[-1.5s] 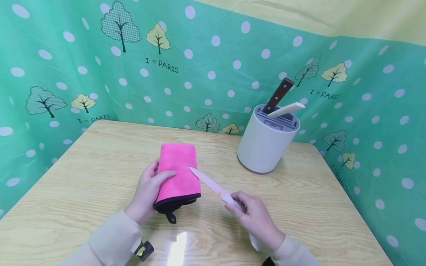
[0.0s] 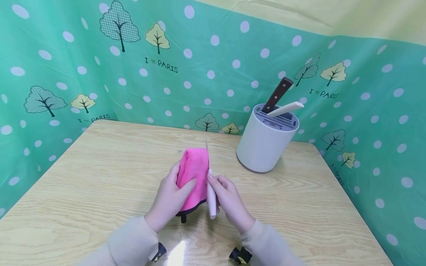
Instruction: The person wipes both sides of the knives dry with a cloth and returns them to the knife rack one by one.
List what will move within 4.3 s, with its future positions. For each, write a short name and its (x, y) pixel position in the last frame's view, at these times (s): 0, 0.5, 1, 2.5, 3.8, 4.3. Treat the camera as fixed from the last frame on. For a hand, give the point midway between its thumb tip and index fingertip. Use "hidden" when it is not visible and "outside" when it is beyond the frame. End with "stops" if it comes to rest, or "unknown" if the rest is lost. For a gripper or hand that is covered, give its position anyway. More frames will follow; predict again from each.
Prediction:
pink cloth with black trim: (194, 180) (197, 184) (198, 184) (204, 189) (195, 182) (196, 182)
pale pink knife: (210, 175) (209, 174) (210, 172) (219, 157) (208, 167) (209, 164)
left hand: (187, 169) (192, 175) (194, 177) (200, 182) (191, 174) (192, 174)
right hand: (204, 183) (204, 180) (206, 177) (215, 160) (204, 174) (205, 171)

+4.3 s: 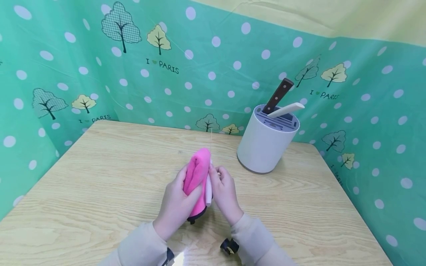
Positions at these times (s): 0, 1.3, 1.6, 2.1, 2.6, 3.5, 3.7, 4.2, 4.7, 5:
pink cloth with black trim: (198, 183) (204, 194) (206, 199) (205, 196) (200, 192) (190, 179) (189, 177) (190, 172) (195, 174) (198, 175)
pale pink knife: (210, 165) (220, 154) (221, 154) (222, 156) (223, 161) (222, 164) (219, 164) (215, 166) (209, 167) (210, 166)
left hand: (193, 175) (201, 188) (201, 191) (198, 187) (193, 184) (183, 169) (182, 167) (183, 160) (190, 162) (194, 164)
right hand: (206, 171) (216, 160) (217, 160) (218, 162) (220, 164) (217, 165) (215, 167) (209, 167) (204, 166) (205, 165)

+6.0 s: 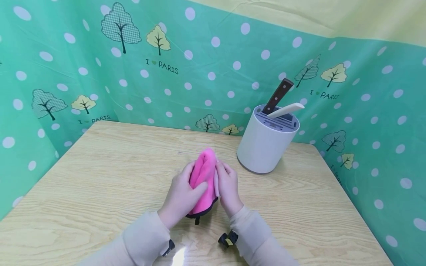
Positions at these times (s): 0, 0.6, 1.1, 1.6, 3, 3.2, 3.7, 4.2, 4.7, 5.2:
pink cloth with black trim: (204, 183) (207, 190) (209, 197) (210, 194) (197, 175) (195, 174) (199, 177) (206, 186) (209, 191) (207, 193)
pale pink knife: (216, 162) (220, 156) (222, 154) (223, 154) (209, 165) (208, 166) (212, 162) (221, 156) (225, 155) (230, 151)
left hand: (199, 172) (203, 180) (205, 186) (205, 183) (191, 164) (189, 163) (194, 166) (201, 175) (204, 178) (202, 180)
right hand: (213, 160) (215, 156) (218, 159) (218, 158) (206, 170) (205, 172) (208, 162) (218, 158) (222, 156) (228, 153)

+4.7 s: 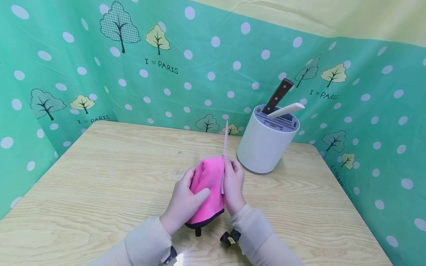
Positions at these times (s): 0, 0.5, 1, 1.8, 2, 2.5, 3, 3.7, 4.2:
pink cloth with black trim: (208, 191) (207, 193) (198, 186) (180, 180) (174, 179) (169, 183) (166, 185) (163, 188) (162, 188)
pale pink knife: (225, 155) (230, 151) (238, 144) (273, 128) (283, 122) (311, 109) (325, 113) (317, 113) (299, 115)
left hand: (204, 179) (201, 181) (194, 172) (176, 160) (171, 160) (163, 164) (160, 167) (157, 170) (155, 171)
right hand: (221, 157) (228, 153) (238, 145) (272, 126) (284, 120) (319, 109) (330, 113) (321, 113) (299, 117)

